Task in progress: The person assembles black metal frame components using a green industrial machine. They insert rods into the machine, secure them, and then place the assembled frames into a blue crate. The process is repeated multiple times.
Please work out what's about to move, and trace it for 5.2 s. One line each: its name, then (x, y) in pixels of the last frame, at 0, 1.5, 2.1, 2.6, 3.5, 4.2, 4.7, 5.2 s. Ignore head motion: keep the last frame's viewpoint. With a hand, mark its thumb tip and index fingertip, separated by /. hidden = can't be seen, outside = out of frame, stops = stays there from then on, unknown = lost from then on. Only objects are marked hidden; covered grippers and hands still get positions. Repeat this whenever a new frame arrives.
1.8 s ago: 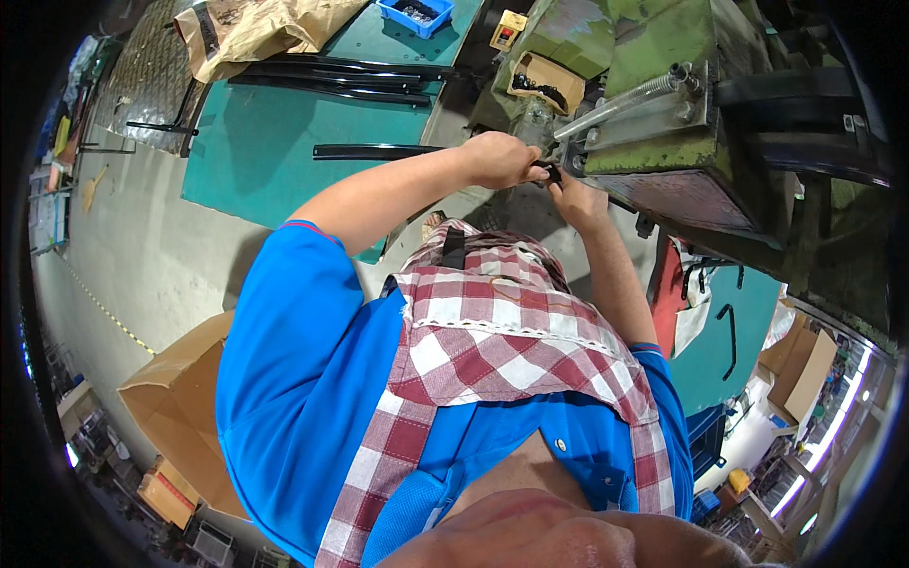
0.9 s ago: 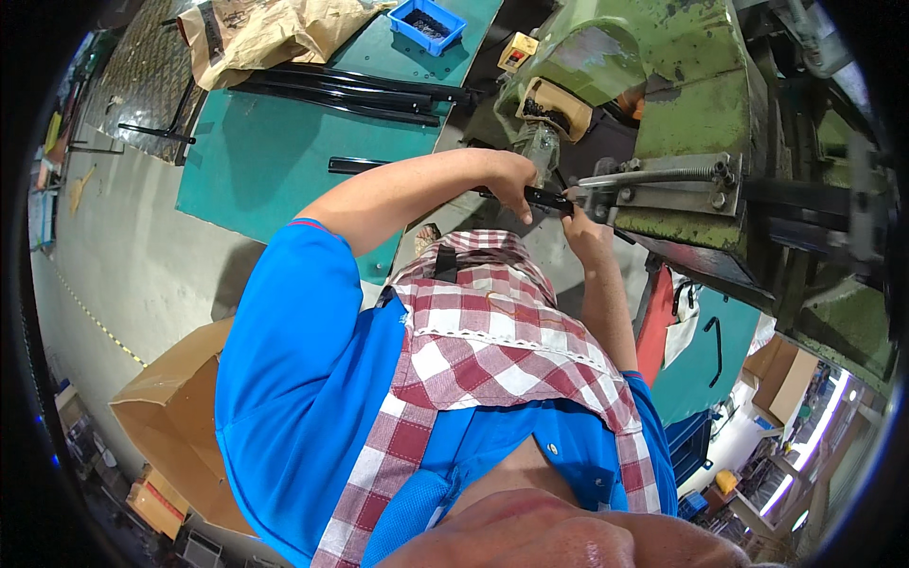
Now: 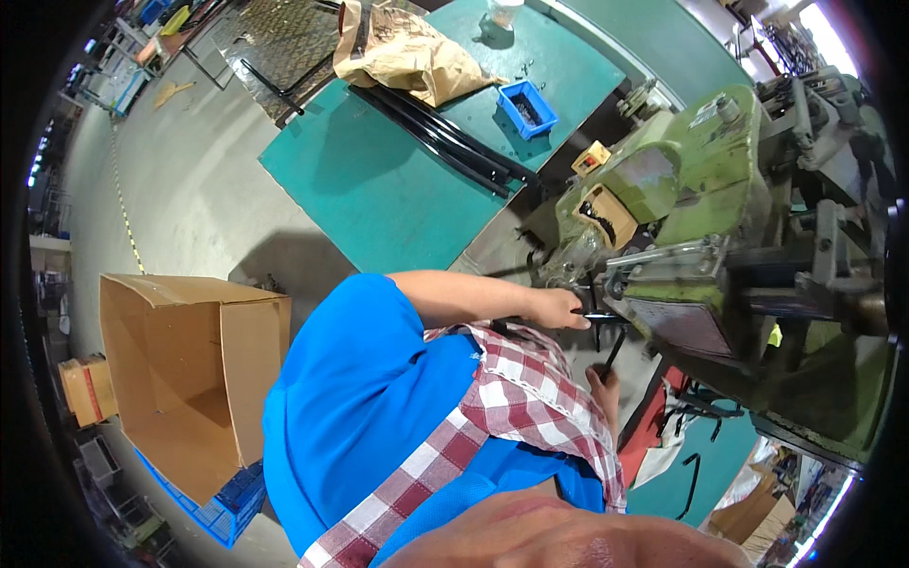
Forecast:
bent black rod with bracket: hidden (555, 359) (558, 357) (559, 321) (569, 324) (558, 333) stops
left hand: (586, 329)/(568, 324) (598, 230)/(598, 231) (606, 232)/(605, 231) (582, 233)/(577, 233) (608, 231)/(605, 231) (603, 226)/(600, 227) stops
right hand: (591, 372)/(597, 369) (547, 403)/(550, 397) (553, 382)/(558, 374) (559, 364)/(563, 355) (556, 398)/(559, 389) (552, 395)/(555, 385) (554, 390)/(558, 382) (557, 383)/(557, 375)

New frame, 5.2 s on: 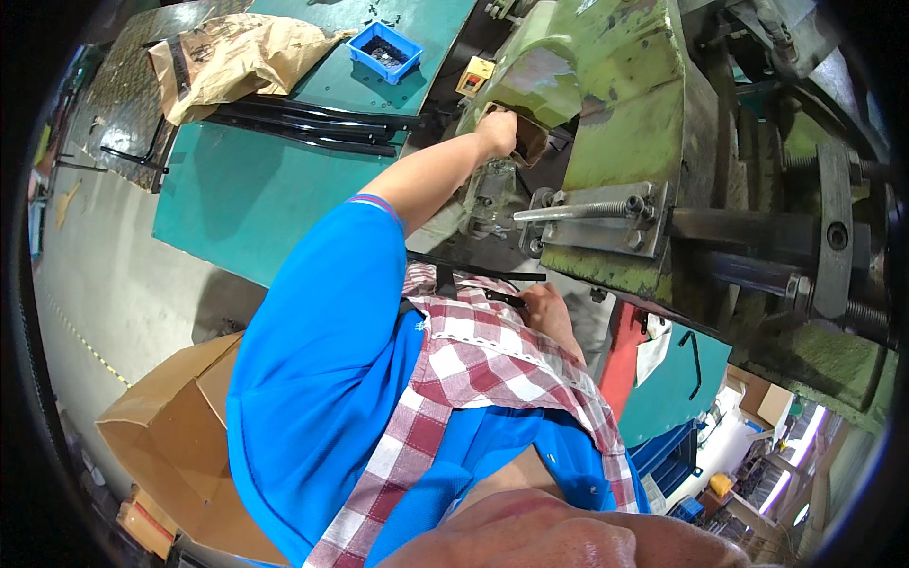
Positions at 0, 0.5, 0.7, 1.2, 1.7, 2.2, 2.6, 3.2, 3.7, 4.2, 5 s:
bent black rod with bracket: (490, 273) (495, 277) (498, 263) (518, 254) (513, 248) (496, 248) (485, 230) (494, 251) stops
long black metal bar: (301, 135) (301, 135) (301, 135) (301, 135) (301, 135) (301, 135) (321, 134) (378, 202) (457, 238) (471, 235) (481, 198)
left hand: (509, 138)/(511, 135) (506, 212)/(505, 205) (504, 212)/(496, 204) (509, 215)/(501, 213) (513, 220)/(510, 216) (434, 76)/(429, 66) (354, 154)/(358, 144) (362, 201)/(372, 188) (459, 250)/(458, 233) (463, 239)/(453, 227) (500, 209)/(501, 196)
right hand: (524, 308)/(521, 299) (529, 277)/(529, 263) (525, 271)/(529, 251) (531, 241)/(535, 233) (537, 251)/(544, 233) (547, 266)/(574, 243) (560, 257)/(581, 240) (534, 255)/(539, 242) (538, 274)/(541, 257) (561, 278)/(569, 259) (589, 266)/(600, 251)

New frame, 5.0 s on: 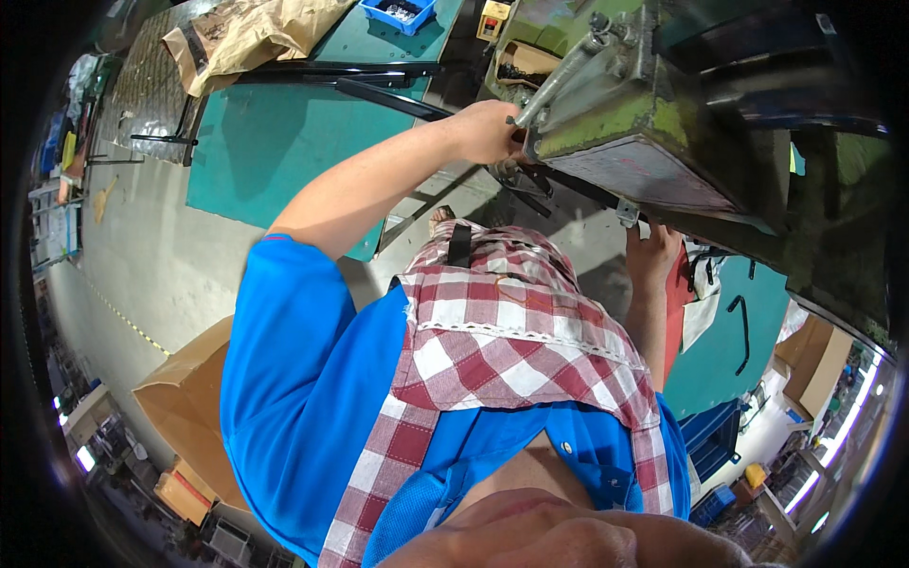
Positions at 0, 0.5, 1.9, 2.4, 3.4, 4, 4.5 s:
bent black rod with bracket: (518, 193) (518, 193) (487, 189) (500, 146) (473, 173) (515, 187) (494, 198)
long black metal bar: (497, 142) (491, 140) (465, 147) (488, 141) (471, 151) (478, 191) (479, 196)
left hand: (525, 155)/(526, 141) (527, 148)/(525, 140) (532, 133)/(532, 125) (545, 82)/(543, 85) (546, 76)/(542, 80) (533, 75)/(531, 76) (526, 75)/(524, 75)
right hand: (632, 221)/(643, 203) (632, 214)/(649, 195) (552, 188)/(564, 169) (556, 208)/(574, 181) (574, 207)/(582, 182) (567, 235)/(575, 216) (568, 245)/(570, 223)

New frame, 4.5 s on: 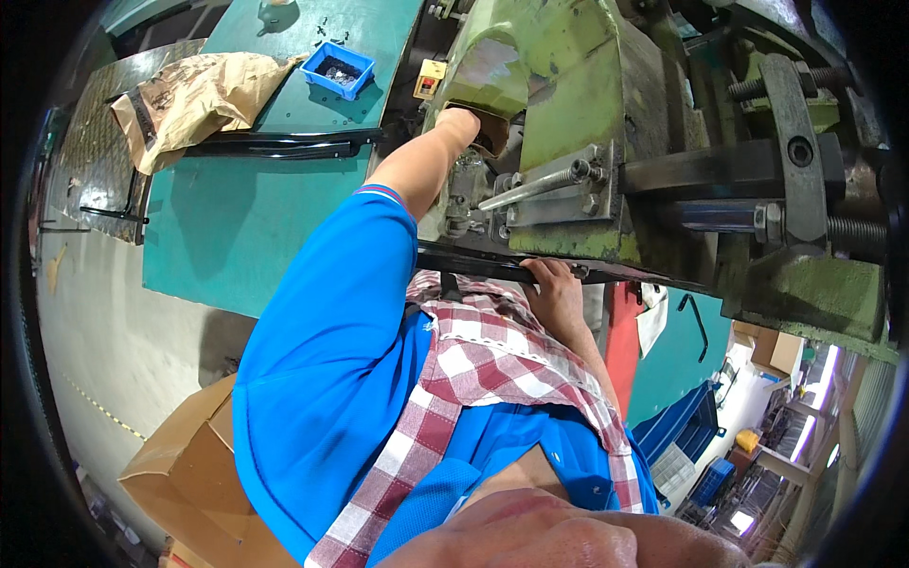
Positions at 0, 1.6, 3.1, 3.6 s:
bent black rod with bracket: (490, 275) (505, 232) (507, 219) (521, 220)
long black metal bar: (449, 260) (375, 235) (389, 214) (434, 230)
left hand: (466, 129)/(464, 129) (484, 232)/(467, 220) (494, 230)/(476, 219) (503, 226)/(486, 235)
right hand: (528, 286)/(527, 267) (508, 237)/(507, 217) (501, 231)/(511, 215) (525, 233)/(524, 211)

